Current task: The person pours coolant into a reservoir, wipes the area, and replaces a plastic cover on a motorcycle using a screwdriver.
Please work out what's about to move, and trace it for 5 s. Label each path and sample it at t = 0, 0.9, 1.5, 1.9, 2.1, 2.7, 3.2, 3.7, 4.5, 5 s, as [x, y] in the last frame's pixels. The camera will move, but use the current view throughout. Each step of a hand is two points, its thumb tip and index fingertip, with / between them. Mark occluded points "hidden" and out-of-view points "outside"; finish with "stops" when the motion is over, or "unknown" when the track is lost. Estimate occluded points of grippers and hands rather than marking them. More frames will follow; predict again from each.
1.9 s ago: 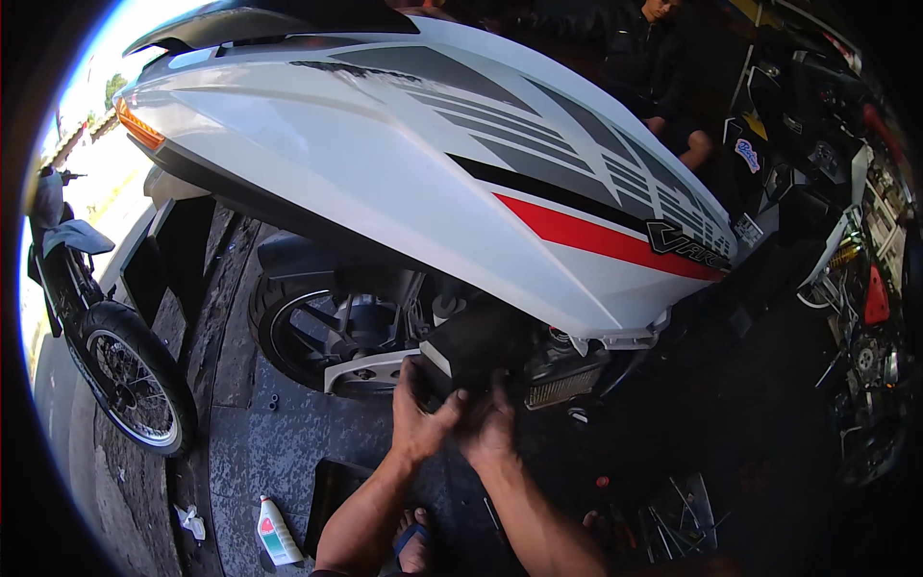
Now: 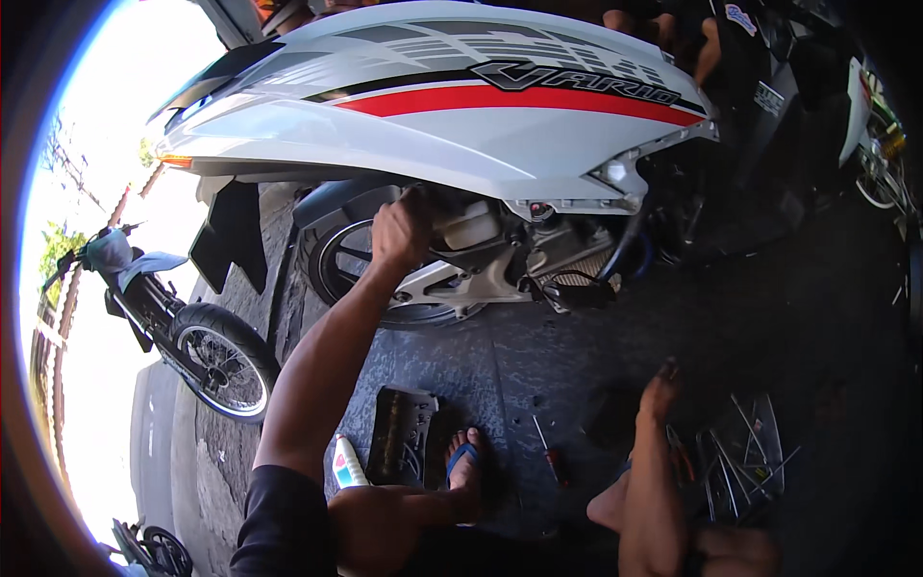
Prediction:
dark radiator coolant bottle: hidden [748, 558] [752, 545] [660, 434] [599, 429] [589, 417] [595, 389] [579, 416] [585, 408] [572, 394]
green bottle cap: hidden hidden [775, 523] hidden hidden hidden hidden [567, 404] [553, 372] [529, 415]
black rubber reservoir cap: [414, 198] hidden hidden hidden hidden hidden hidden hidden hidden [498, 396]
left hand: [426, 198]/[424, 204] [496, 401]/[482, 383] [570, 428]/[570, 414] [626, 446]/[639, 416] [581, 425]/[581, 406] [569, 424]/[571, 401] [592, 360]/[570, 355] [554, 406]/[555, 377] [561, 386]/[545, 374] [525, 419]/[517, 409]
right hand: [668, 360]/[668, 359] [774, 554]/[776, 556] [759, 547]/[768, 542] [658, 461]/[667, 438] [599, 440]/[612, 421] [583, 434]/[598, 424] [587, 407]/[604, 400] [579, 429]/[596, 419] [586, 422]/[604, 411] [576, 413]/[596, 402]

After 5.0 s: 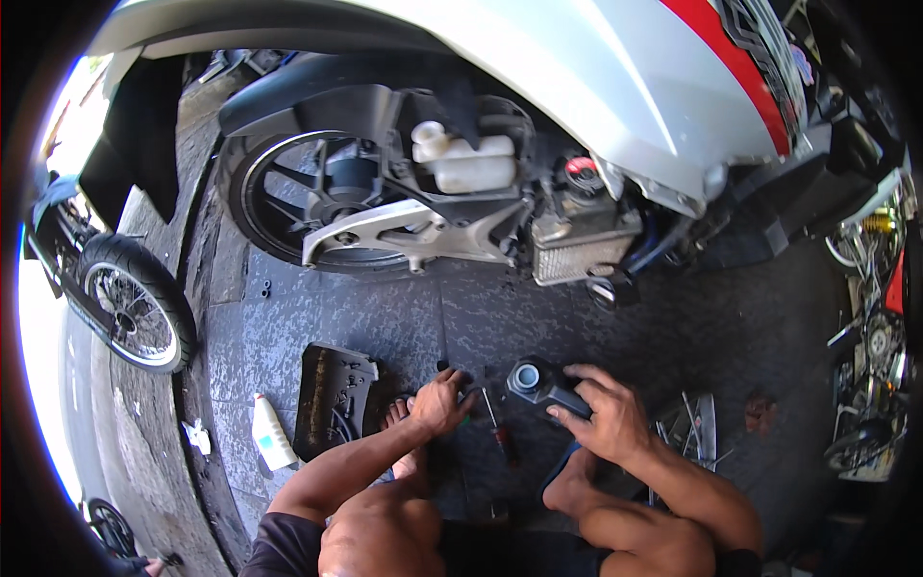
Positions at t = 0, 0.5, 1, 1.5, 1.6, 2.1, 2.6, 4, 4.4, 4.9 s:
dark radiator coolant bottle: [551, 389] [540, 415] [556, 384] [521, 396] [501, 387] [366, 280] [343, 239] [330, 211] [331, 215] [331, 242]
green bottle cap: [490, 401] [459, 420] stops
left hand: [473, 396]/[463, 382] [506, 388]/[520, 368] [522, 394]/[539, 368] [461, 350]/[467, 332] [410, 335]/[423, 330] [296, 292]/[322, 278] [268, 241]/[295, 218] [232, 193]/[258, 172] [240, 208]/[263, 190] [260, 248]/[281, 222]
right hand: [555, 412]/[578, 401] [542, 420]/[555, 397] [553, 417]/[567, 402] [536, 399]/[554, 379] [519, 389]/[542, 375] [396, 256]/[409, 246] [394, 255]/[395, 229] [407, 230]/[393, 234] [398, 231]/[389, 222] [375, 272]/[382, 229]

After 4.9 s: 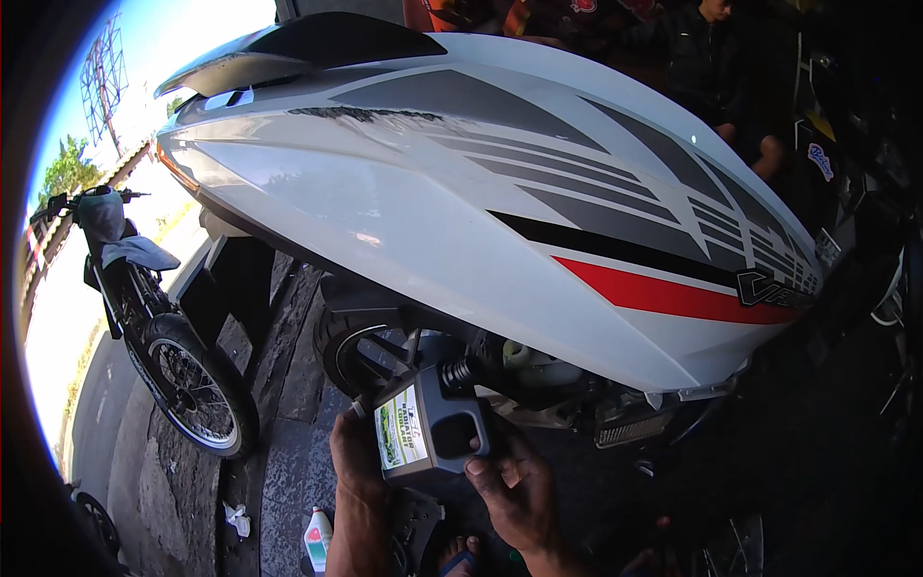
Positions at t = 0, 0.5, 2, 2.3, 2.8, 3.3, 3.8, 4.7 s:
dark radiator coolant bottle: [430, 421] [435, 404] stops
left hand: [359, 408]/[380, 391] [350, 385]/[371, 375] [341, 370]/[356, 368] stops
right hand: [472, 458]/[476, 420] [496, 434]/[494, 423] [506, 422]/[498, 415] stops

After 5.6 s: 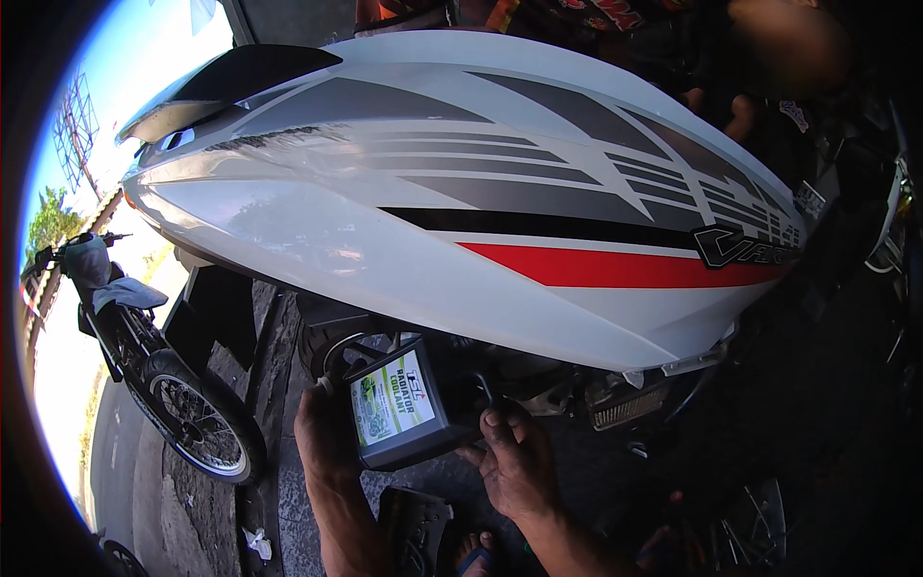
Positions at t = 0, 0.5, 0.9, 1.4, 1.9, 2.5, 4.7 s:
dark radiator coolant bottle: [414, 400] [414, 401] [414, 401] [414, 401] [415, 411] [417, 412] [460, 497]
left hand: [315, 383]/[332, 375] [315, 384]/[333, 376] [312, 383]/[330, 375] [319, 384]/[336, 376] [330, 392]/[352, 382] [328, 397]/[352, 384] [437, 488]/[449, 480]
right hand: [486, 416]/[478, 409] [485, 416]/[477, 409] [486, 416]/[479, 407] [483, 417]/[476, 410] [469, 432]/[462, 409] [469, 433]/[461, 409] [536, 557]/[531, 541]

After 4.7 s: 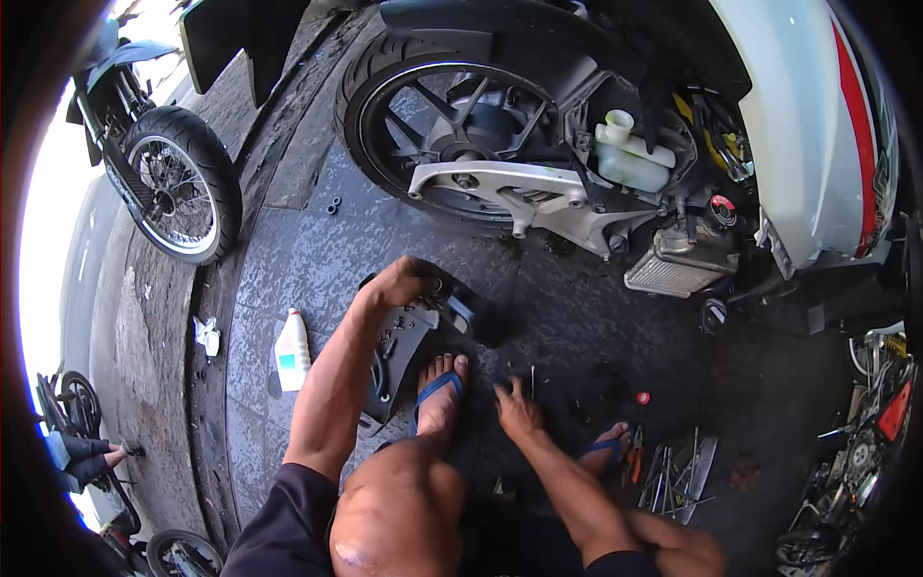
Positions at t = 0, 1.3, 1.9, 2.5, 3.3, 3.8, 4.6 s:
dark radiator coolant bottle: [456, 307] [451, 330] [451, 331] [459, 333] [595, 407] [750, 476] [743, 473]
green bottle cap: hidden [462, 310] [461, 311] [461, 313] [573, 356] [771, 473] [761, 473]
left hand: [435, 289]/[449, 285] [494, 354]/[462, 304] [491, 354]/[459, 304] [488, 358]/[457, 308] [457, 364]/[455, 350] [485, 358]/[489, 333] [497, 337]/[494, 319]
right hand: [496, 405]/[497, 384] [451, 308]/[487, 309] [462, 325]/[482, 308] [463, 319]/[484, 316] [560, 392]/[571, 389] [740, 490]/[750, 486] [698, 476]/[700, 474]

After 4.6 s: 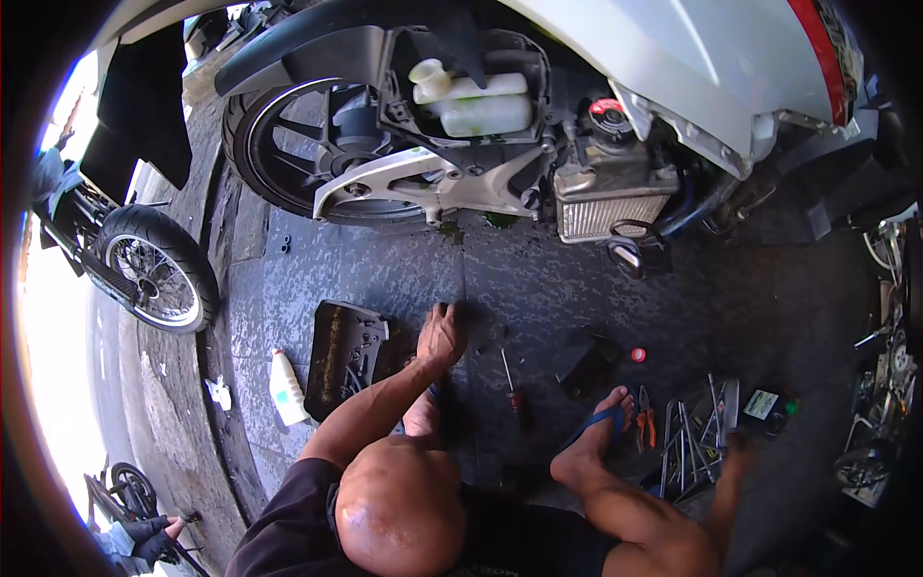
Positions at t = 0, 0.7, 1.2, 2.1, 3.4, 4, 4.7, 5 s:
black plastic cover: [586, 364] [586, 364] [586, 364] [586, 364] [586, 364] [597, 356] [453, 242] [473, 275]
black rubber reservoir cap: [451, 307] [449, 126] [471, 74] [466, 79] hidden [472, 81] stops
left hand: [464, 327]/[457, 310] [447, 135]/[442, 129] [452, 76]/[442, 81] [435, 77]/[427, 94] [459, 128]/[439, 56] [488, 363]/[486, 342] [429, 250]/[407, 253] [446, 288]/[439, 291]
right hand: [723, 424]/[726, 421] [457, 128]/[468, 123] [458, 64]/[465, 74] [463, 72]/[479, 63] [547, 341]/[556, 344] [566, 347]/[610, 353] [539, 362]/[549, 356] [511, 345]/[554, 310]

